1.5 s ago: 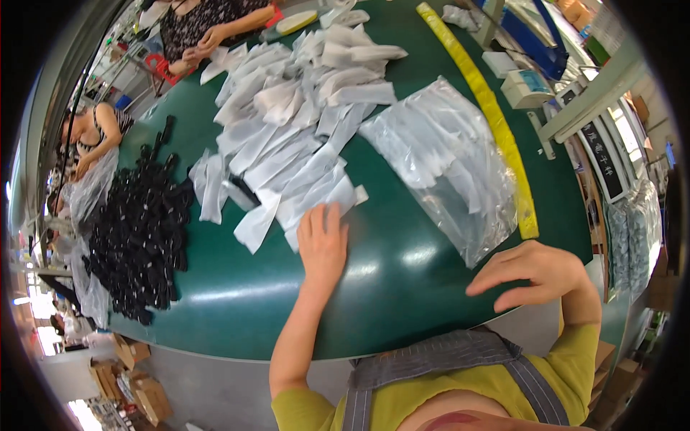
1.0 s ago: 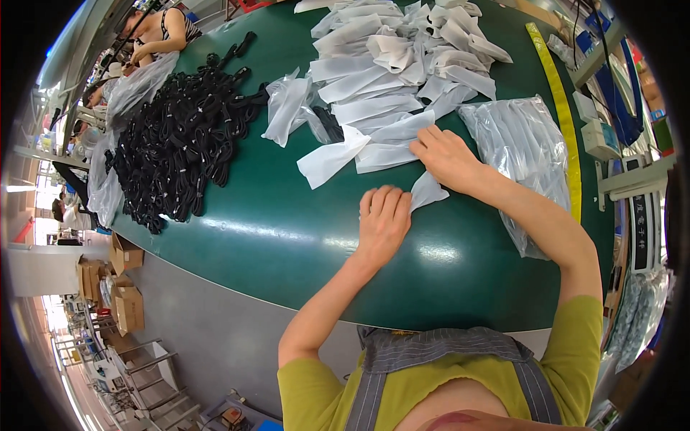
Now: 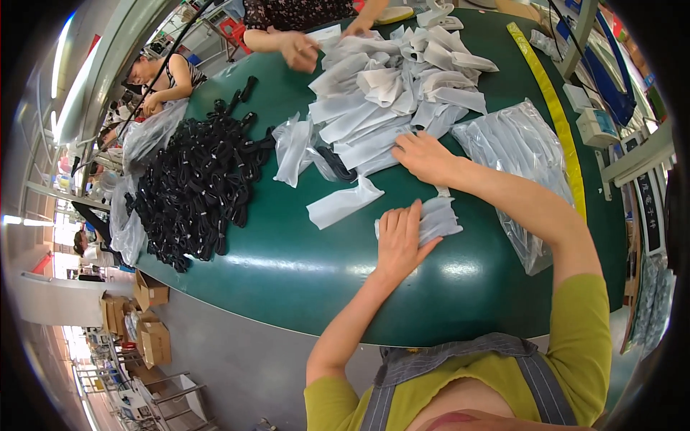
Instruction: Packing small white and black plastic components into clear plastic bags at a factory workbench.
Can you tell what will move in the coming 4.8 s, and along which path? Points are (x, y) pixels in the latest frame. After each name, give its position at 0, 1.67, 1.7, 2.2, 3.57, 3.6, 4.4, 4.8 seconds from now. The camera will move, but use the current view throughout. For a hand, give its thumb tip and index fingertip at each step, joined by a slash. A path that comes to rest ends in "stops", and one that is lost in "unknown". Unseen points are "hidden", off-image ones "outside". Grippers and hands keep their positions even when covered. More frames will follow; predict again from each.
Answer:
empty clear plastic bag: (302, 149) (302, 149) (302, 149) (302, 149) (298, 182) (297, 183) (345, 203) (345, 203)
white sleeve pouch: (344, 203) (344, 203) (344, 203) (344, 203) (344, 203) (344, 203) (344, 203) (355, 248)
coiled black cable: (336, 164) (336, 164) (336, 164) (336, 164) hidden hidden (356, 206) (433, 232)
stack of white packets: (423, 221) (554, 268) (562, 269) (531, 231) hidden hidden hidden hidden
left hand: (436, 239)/(419, 206) (499, 292)/(492, 246) (516, 289)/(517, 243) (527, 252)/(541, 243) (336, 186)/(334, 172) (332, 186)/(332, 174) (296, 222)/(289, 206) (340, 260)/(333, 253)
right hand: (406, 163)/(400, 155) (539, 321)/(566, 257) (552, 320)/(577, 259) (538, 265)/(535, 223) (551, 269)/(551, 254) (540, 272)/(539, 258) (374, 209)/(370, 197) (425, 247)/(431, 235)

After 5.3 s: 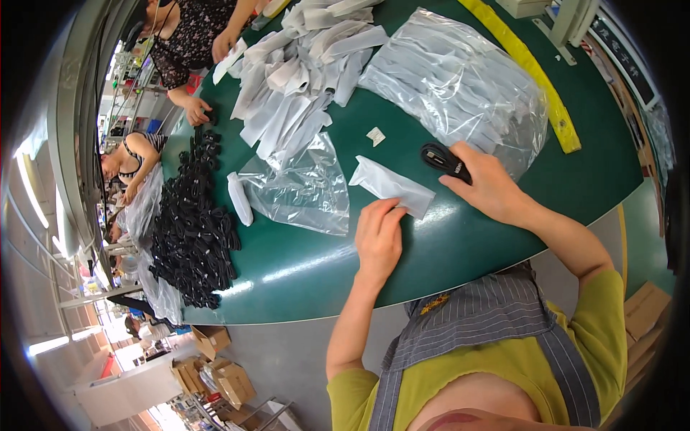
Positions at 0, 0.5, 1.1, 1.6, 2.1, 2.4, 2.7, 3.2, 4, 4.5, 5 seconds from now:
empty clear plastic bag: (302, 189) (302, 189) (302, 189) (302, 189) (302, 189) (302, 189) (302, 189) (264, 211) (285, 227) stops
white sleeve pouch: (391, 186) (399, 199) (392, 203) (398, 208) (389, 226) (347, 212) (390, 196) (301, 197) (400, 239) hidden hidden
coiled black cable: (445, 163) (457, 195) (448, 193) (448, 202) hidden hidden hidden hidden hidden hidden hidden
loose bunch of white packets: hidden hidden hidden hidden hidden hidden (282, 125) (288, 135) (354, 168) (347, 161) (347, 161)
left hand: (396, 217)/(401, 205) (404, 195)/(403, 194) (407, 206)/(406, 199) (411, 202)/(412, 197) (368, 196)/(372, 189) (422, 198)/(409, 167) (423, 205)/(406, 174) (329, 206)/(314, 203) (409, 241)/(403, 230) (419, 240)/(406, 218) (421, 240)/(398, 214)
right hand: (444, 183)/(452, 162) (464, 212)/(457, 186) (458, 206)/(449, 187) (440, 213)/(431, 187) (410, 232)/(384, 176) (403, 196)/(386, 180) (339, 120)/(322, 109) (320, 147)/(291, 126) (412, 199)/(398, 187) (414, 183)/(409, 173) (359, 203)/(333, 194)

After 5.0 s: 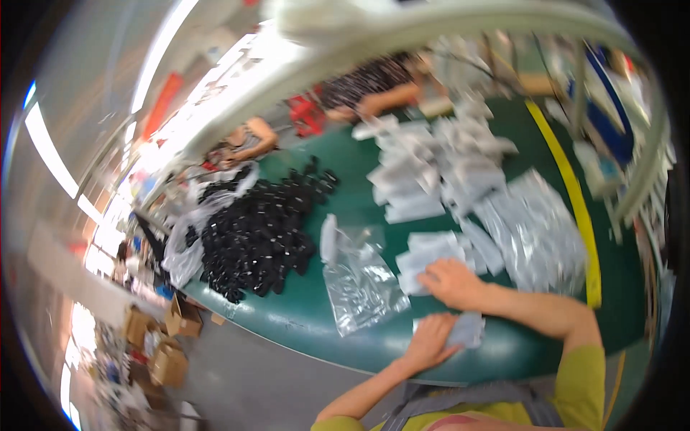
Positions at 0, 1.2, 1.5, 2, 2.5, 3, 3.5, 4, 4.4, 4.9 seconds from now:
stack of white packets: (455, 330) (455, 338) (455, 336) (455, 328) (576, 279) (548, 247) hidden hidden hidden hidden
stack of white packets: hidden hidden hidden hidden hidden hidden (451, 262) (446, 295) (457, 302) (447, 322)
left hand: (458, 344)/(453, 316) (457, 360)/(458, 329) (457, 361)/(455, 323) (448, 357)/(445, 304) (533, 322)/(542, 281) (566, 279)/(571, 276) (465, 286)/(469, 271) (445, 307)/(451, 290) (431, 301)/(431, 291) (437, 340)/(448, 322)
right hand: (429, 296)/(415, 279) (464, 322)/(457, 307) (457, 292)/(448, 280) (460, 360)/(449, 321) (570, 325)/(597, 285) (542, 274)/(557, 242) (597, 288)/(598, 276) (454, 274)/(446, 258) (408, 269)/(408, 261) (471, 298)/(461, 285)

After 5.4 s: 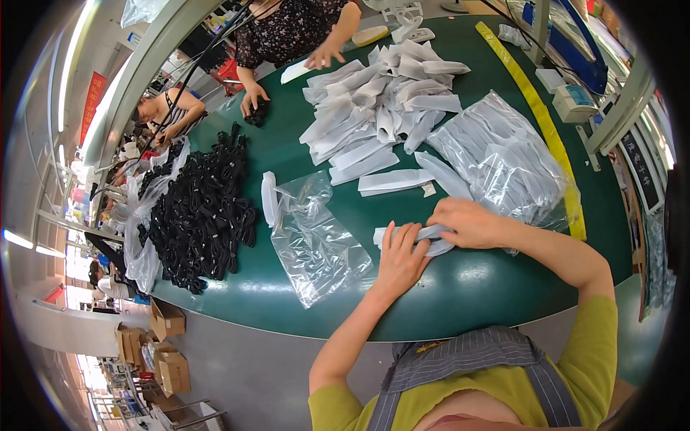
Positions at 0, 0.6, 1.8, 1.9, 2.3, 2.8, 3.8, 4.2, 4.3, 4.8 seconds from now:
stack of white packets: (415, 239) (425, 266) (429, 243) (428, 242) (425, 246) (422, 258) (470, 263) (551, 244) (533, 241) (522, 191)
left hand: (428, 256)/(425, 244) (435, 281)/(430, 255) (434, 274)/(421, 243) (433, 271)/(419, 241) (429, 275)/(402, 218) (413, 284)/(398, 229) (422, 237)/(423, 222) (510, 222)/(514, 199) (501, 221)/(504, 206) (532, 262)/(558, 245)
right hand: (443, 230)/(436, 218) (415, 203)/(416, 195) (387, 172)/(380, 167) (377, 168)/(371, 162) (438, 240)/(428, 221) (439, 280)/(425, 245) (490, 289)/(489, 247) (555, 279)/(570, 237) (542, 275)/(549, 231) (518, 233)/(531, 197)

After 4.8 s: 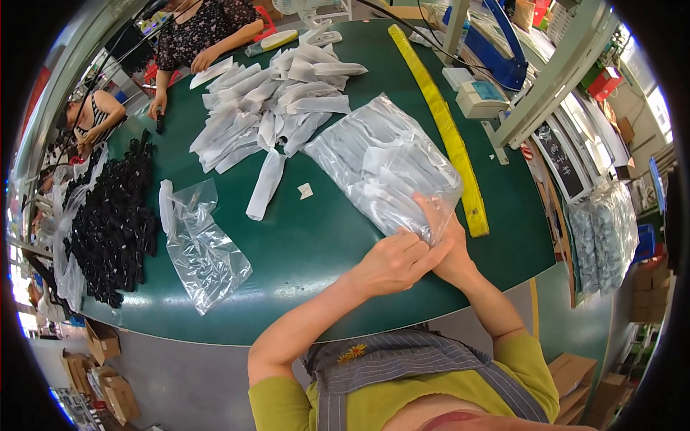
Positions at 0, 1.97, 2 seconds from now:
large clear bag of white packets: (388, 167) (365, 179) (366, 185)
left hand: (419, 261)/(446, 242) (347, 257)/(355, 272) (344, 259)/(352, 271)
right hand: (405, 232)/(418, 194) (372, 214)/(353, 233) (373, 215)/(357, 236)

